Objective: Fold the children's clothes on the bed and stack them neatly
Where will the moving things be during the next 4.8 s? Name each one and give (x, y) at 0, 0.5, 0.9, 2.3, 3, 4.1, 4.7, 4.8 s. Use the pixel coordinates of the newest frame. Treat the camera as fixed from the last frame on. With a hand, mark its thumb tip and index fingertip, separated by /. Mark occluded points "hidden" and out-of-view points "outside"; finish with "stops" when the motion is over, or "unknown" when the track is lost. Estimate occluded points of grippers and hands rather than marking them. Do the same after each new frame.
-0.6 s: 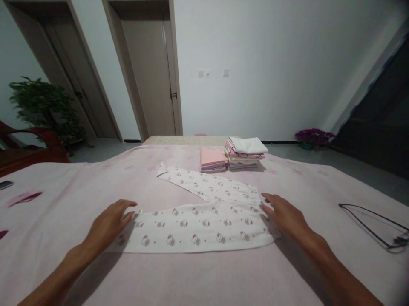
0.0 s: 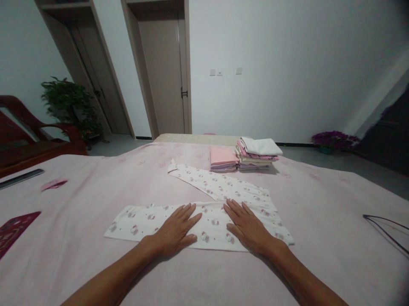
white patterned children's pants: (210, 212) (210, 212) (209, 212) (212, 212) (216, 212) (203, 214) (198, 221) (198, 223)
left hand: (195, 239)/(201, 216) (151, 207)/(152, 195) (136, 201)/(134, 193) (190, 176)/(192, 171) (175, 168)/(172, 163) (147, 171)/(143, 173) (122, 212)/(113, 219) (123, 210)/(118, 215)
right hand: (229, 225)/(224, 207) (240, 217)/(238, 202) (247, 211)/(249, 199) (247, 211)/(248, 199) (248, 210)/(247, 199) (272, 194)/(266, 195) (287, 233)/(282, 234) (289, 234)/(281, 233)

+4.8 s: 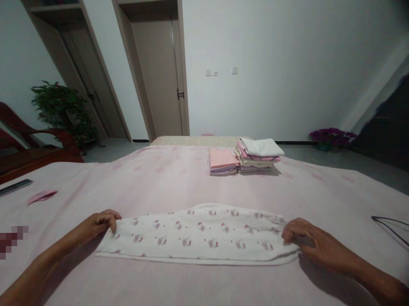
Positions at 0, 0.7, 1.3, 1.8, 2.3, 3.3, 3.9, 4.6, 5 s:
white patterned children's pants: (199, 235) (203, 232) (206, 205) (207, 205) (206, 206) (204, 206) (206, 206) stops
left hand: (117, 223)/(111, 229) (128, 210)/(125, 210) (145, 192)/(144, 191) (142, 214)/(146, 208) (136, 211)/(140, 209) (125, 212)/(129, 213) (146, 202)/(145, 203) (138, 202)/(138, 201) (184, 190)/(186, 190)
right hand: (299, 244)/(289, 242) (274, 210)/(276, 208) (269, 204)/(264, 201) (269, 218)/(261, 216) (270, 218)/(264, 218) (272, 223)/(268, 226) (268, 215)/(265, 218) (277, 207)/(269, 205) (259, 196)/(256, 185)

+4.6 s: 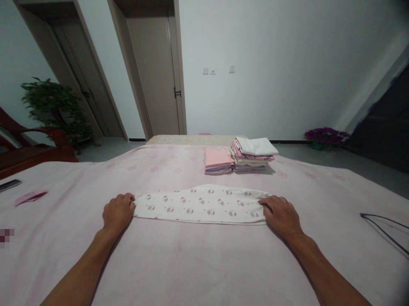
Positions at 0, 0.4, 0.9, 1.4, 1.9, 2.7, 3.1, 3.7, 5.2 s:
white patterned children's pants: (201, 205) (201, 205) (208, 206) (209, 207) (208, 208) (194, 202) (210, 206) (197, 205) (199, 205)
left hand: (130, 202)/(131, 201) (177, 189)/(180, 189) (202, 190)/(202, 190) (207, 193)/(204, 201) (223, 186)/(218, 193) (230, 198)/(232, 194) (210, 209)/(214, 195) (143, 194)/(144, 190) (149, 198)/(150, 195)
right hand: (269, 206)/(262, 203) (252, 194)/(250, 184) (251, 200)/(248, 192) (252, 201)/(248, 194) (252, 201)/(248, 193) (248, 203)/(246, 189) (246, 204)/(248, 193) (246, 204)/(248, 193) (232, 221)/(233, 225)

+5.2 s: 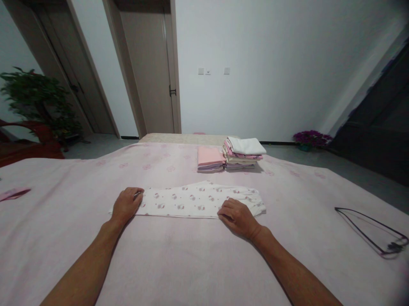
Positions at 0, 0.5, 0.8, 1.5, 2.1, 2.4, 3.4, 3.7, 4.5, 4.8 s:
left hand: (141, 194)/(142, 192) (140, 195)/(142, 193) (139, 194)/(141, 193) (167, 207)/(172, 204) (182, 218)/(185, 216) (181, 218)/(184, 218) (124, 194)/(122, 195) (126, 196)/(119, 200) (131, 190)/(124, 183) (125, 189)/(123, 186)
right hand: (221, 215)/(222, 219) (220, 214)/(221, 219) (221, 216)/(222, 222) (220, 217)/(220, 221) (227, 209)/(226, 212) (244, 201)/(242, 202) (234, 204)/(229, 196) stops

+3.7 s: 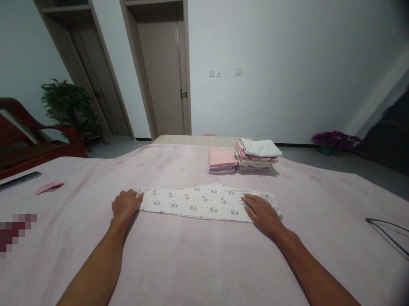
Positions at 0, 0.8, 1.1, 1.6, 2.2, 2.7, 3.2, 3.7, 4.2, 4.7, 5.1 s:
white patterned children's pants: (201, 202) (203, 202) (203, 203) (203, 203) (221, 203) (225, 199) stops
left hand: (142, 194)/(136, 197) (147, 188)/(141, 182) (141, 187)/(140, 184) (142, 195)/(138, 197) (187, 193)/(185, 188) (216, 210)/(216, 202) (208, 212)/(214, 206) (212, 207)/(213, 208) stops
right hand: (247, 207)/(242, 200) (247, 207)/(242, 200) (247, 207)/(242, 200) (247, 207)/(242, 200) (240, 208)/(234, 204) (221, 209)/(216, 204) unknown

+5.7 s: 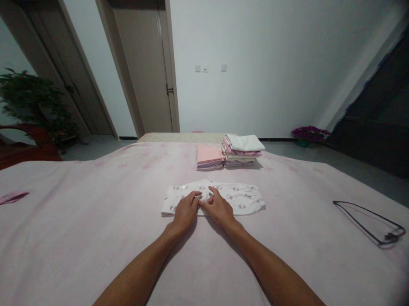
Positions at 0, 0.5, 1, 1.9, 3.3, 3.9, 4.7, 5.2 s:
white patterned children's pants: (212, 194) (213, 194) (216, 194) (225, 198) (219, 199) (203, 198) (200, 201) (193, 200)
left hand: (196, 198)/(201, 195) (205, 208)/(205, 192) (184, 208)/(193, 193) (191, 211)/(203, 203) (192, 188)/(188, 186) (176, 183)/(175, 183) (192, 202)/(192, 189) (171, 192)/(164, 184)
right hand: (201, 201)/(209, 189) (211, 199)/(213, 186) (234, 183)/(233, 172) (260, 200)/(251, 189) (247, 190)/(254, 180) (231, 190)/(236, 176) (206, 206)/(207, 192) (215, 202)/(217, 189)

